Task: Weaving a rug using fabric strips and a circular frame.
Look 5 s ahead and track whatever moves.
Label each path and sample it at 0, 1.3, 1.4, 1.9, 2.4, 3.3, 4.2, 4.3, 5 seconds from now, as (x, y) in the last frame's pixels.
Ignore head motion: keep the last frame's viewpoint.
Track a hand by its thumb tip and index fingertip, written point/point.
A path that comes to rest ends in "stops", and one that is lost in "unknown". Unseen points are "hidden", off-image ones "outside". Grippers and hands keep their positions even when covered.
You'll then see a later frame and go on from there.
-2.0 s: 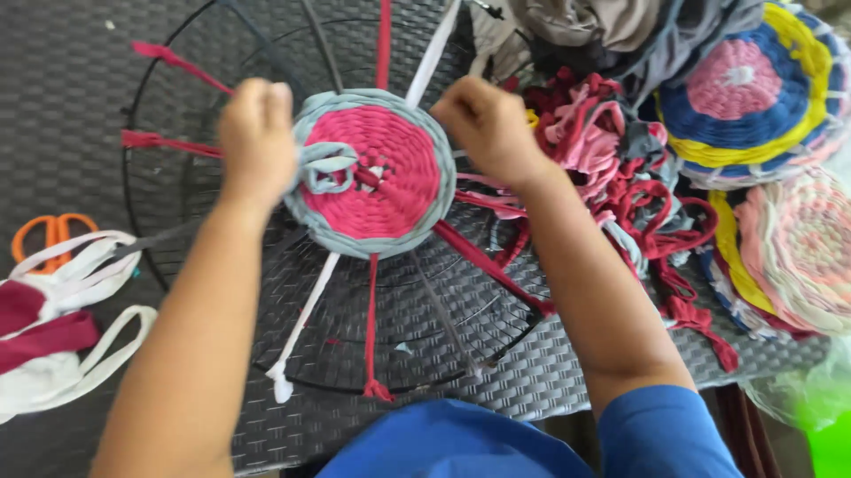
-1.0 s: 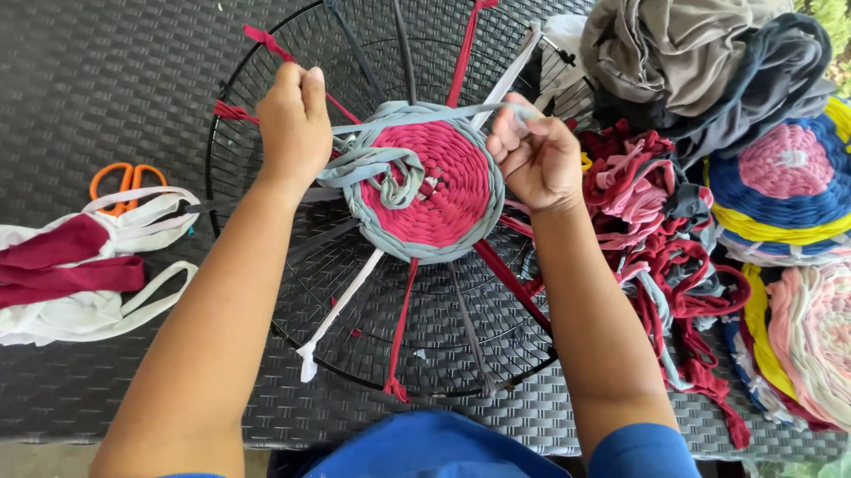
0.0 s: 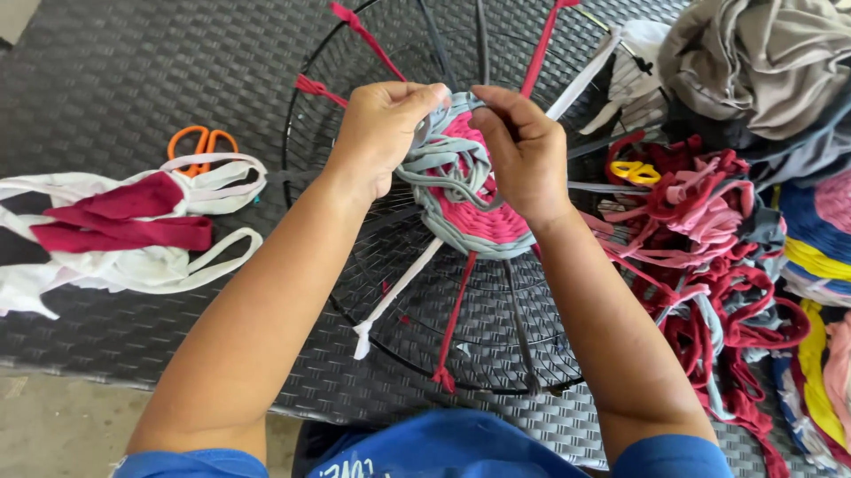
long grey-blue fabric strip: (443, 149) (452, 139) (450, 139) (454, 145) (452, 145) (449, 146) (465, 162) (465, 159) (454, 133)
left hand: (438, 91)/(446, 104) (455, 113)/(461, 117) (451, 113)/(459, 119) (460, 126)/(461, 134) (450, 119)/(458, 126) (441, 112)/(450, 116) (458, 134)/(471, 124) (459, 131)/(468, 119) outside/(318, 19)
right hand: (480, 117)/(477, 93) (471, 118)/(466, 120) (467, 120)/(463, 103) (469, 124)/(463, 124) (468, 130)/(464, 127) (471, 122)/(458, 112) (474, 132)/(470, 123) (476, 130)/(471, 118) (529, 141)/(535, 123)

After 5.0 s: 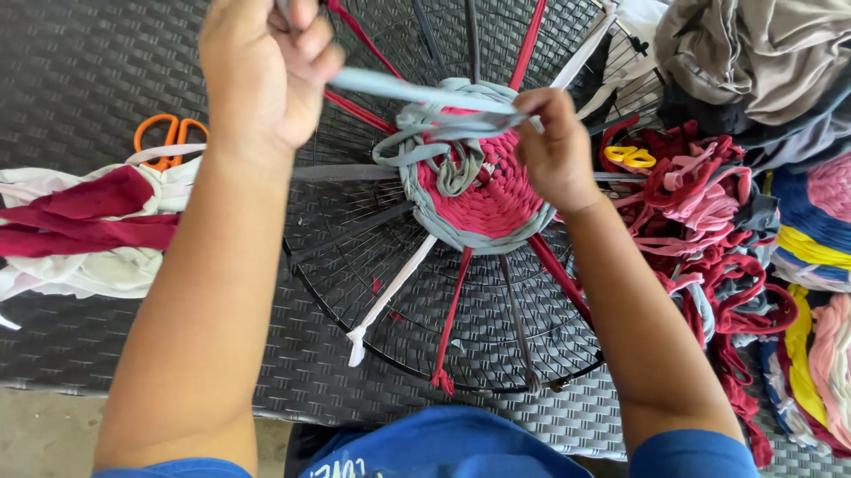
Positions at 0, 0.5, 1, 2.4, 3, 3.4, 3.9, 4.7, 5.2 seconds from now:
long grey-blue fabric strip: (439, 122) (460, 114) (457, 125) (474, 124) (461, 130) (392, 136) (409, 130) (404, 136) (379, 140)
left hand: outside outside/(335, 6) (429, 60)/(439, 49) (461, 83)/(456, 96) (469, 140)/(462, 136) (377, 32)/(380, 68) (406, 129)/(412, 124) (396, 120)/(395, 121) (371, 115)/(381, 133)
right hand: (517, 128)/(523, 110) (561, 114)/(563, 98) (535, 138)/(535, 122) (519, 140)/(515, 131) (496, 132)/(494, 124) (473, 130)/(474, 119) (437, 119)/(433, 119) (429, 116)/(420, 111) (393, 146)/(398, 123)

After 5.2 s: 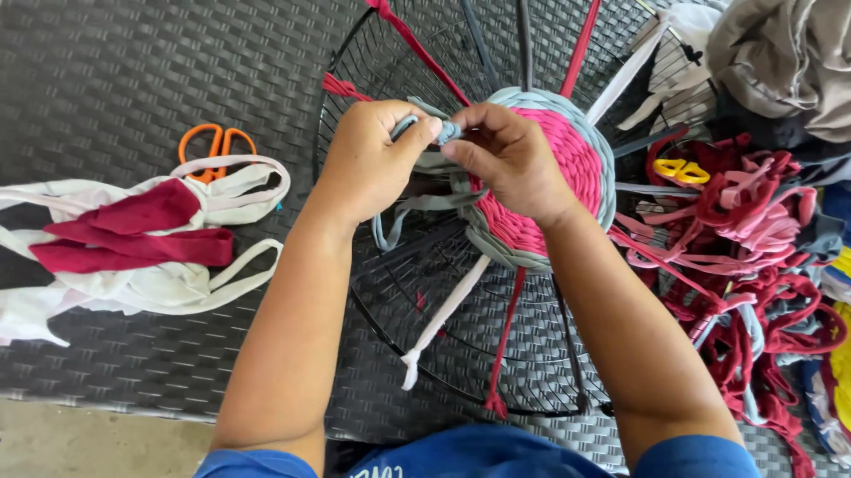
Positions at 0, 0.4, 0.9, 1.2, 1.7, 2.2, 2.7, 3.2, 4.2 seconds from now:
long grey-blue fabric strip: (433, 153) (430, 149) (441, 153) (438, 163) (429, 170) (506, 138) (482, 158) (494, 181) (429, 144)
left hand: (429, 127)/(438, 146) (424, 138)/(421, 164) (421, 158)/(422, 136) (429, 161)/(439, 150) (413, 127)/(416, 138) (421, 139)/(419, 146) (433, 155)/(430, 164) (427, 163)/(427, 149) (423, 121)/(410, 147)
right hand: (446, 158)/(452, 133) (460, 153)/(468, 128) (486, 141)/(481, 123) (463, 144)/(456, 111) (465, 212)/(458, 206) (642, 146)/(634, 135) (507, 177)/(498, 153) (559, 217)/(587, 150) (420, 209)/(415, 193)

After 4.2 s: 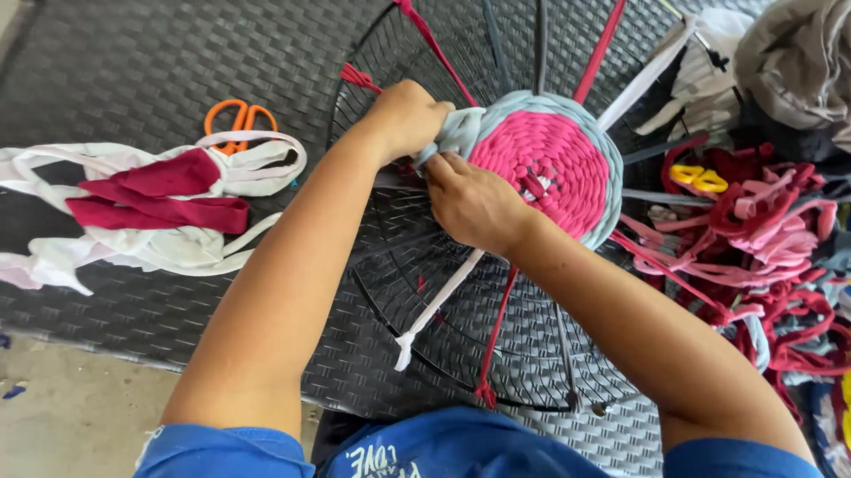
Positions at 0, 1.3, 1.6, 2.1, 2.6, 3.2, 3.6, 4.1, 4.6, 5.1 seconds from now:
long grey-blue fabric strip: (448, 137) (544, 193) (606, 207) (547, 217) (623, 211) (586, 224) (613, 180) (475, 241) (544, 264) (553, 289)
left hand: (444, 115)/(430, 140) (443, 164)/(442, 90) (442, 164)/(443, 118) (442, 174)/(446, 125) (457, 174)/(462, 135) (469, 188)/(480, 121) (465, 202)/(494, 181) (469, 201)/(495, 177) (479, 209)/(508, 172) (474, 212)/(482, 195)
right hand: (433, 198)/(430, 182) (652, 187)/(648, 160) (474, 218)/(474, 174) (581, 195)/(576, 164) (493, 254)/(487, 245) (568, 256)/(580, 190) (622, 194)/(613, 173) (470, 273)/(467, 273) (574, 259)/(559, 249) (585, 307)/(578, 315)

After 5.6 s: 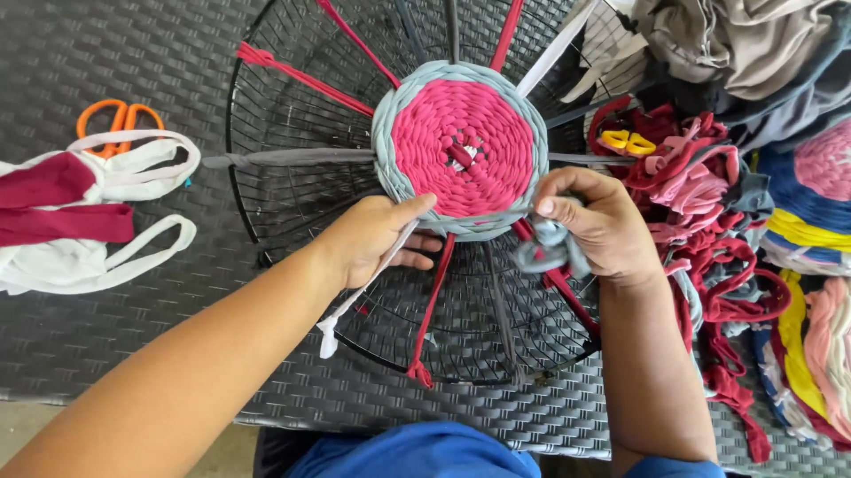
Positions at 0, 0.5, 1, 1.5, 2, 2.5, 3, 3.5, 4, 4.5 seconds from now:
round black wire frame with pink and grey weaving: (461, 153) (473, 160) (483, 161) (477, 149) (439, 158) (446, 161) (456, 159) (446, 158) (453, 155) (439, 162)
long grey-blue fabric strip: (551, 246) (535, 197) (495, 244) (500, 256) (551, 252) (569, 185) (572, 197) (569, 198) (606, 185) (580, 195)
left hand: (431, 196)/(434, 212) (461, 207)/(459, 222) (458, 234)/(456, 222) (447, 234)/(443, 222) (380, 241)/(387, 233) (403, 244)/(410, 236) (386, 256)/(371, 250) (439, 269)/(436, 277) (492, 229)/(487, 240) (484, 242)/(479, 248)
right hand: (540, 205)/(540, 195) (552, 202)/(553, 162) (485, 257)/(479, 265) (494, 281)/(492, 273) (636, 161)/(635, 151) (487, 253)/(485, 245) (562, 194)/(567, 165) (561, 213)/(553, 223) (608, 155)/(587, 184) (590, 214)/(587, 178)

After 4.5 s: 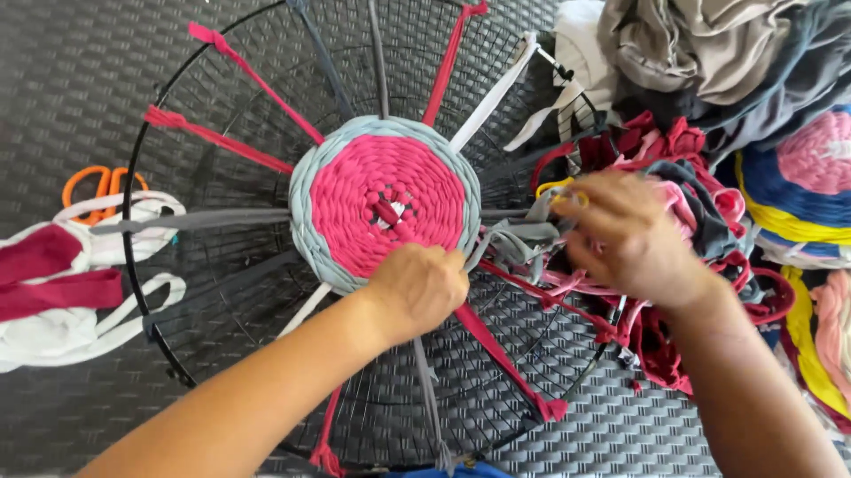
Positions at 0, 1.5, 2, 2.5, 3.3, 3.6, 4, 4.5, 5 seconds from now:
long grey-blue fabric strip: (525, 236) (555, 236) (555, 236) (555, 236) (544, 239) (490, 290) (472, 306) (494, 265) (517, 237)
tangled bunch of pink fabric strips: (678, 212) (687, 198) (683, 181) (706, 211) (703, 196) stops
left hand: (451, 280)/(446, 286) (447, 274)/(437, 280) (440, 277)/(433, 284) (439, 278)/(431, 286) (439, 270)/(438, 281) (434, 273)/(435, 280) (426, 290)/(431, 281) (431, 287)/(433, 280) (430, 282)/(441, 278)
right hand: (557, 242)/(548, 205) (626, 220)/(632, 216) (595, 248)/(602, 191) (781, 179)/(779, 183) (584, 245)/(576, 231) (527, 266)/(513, 263) (503, 286)/(500, 278) (536, 230)/(535, 219) (580, 177)/(566, 165)

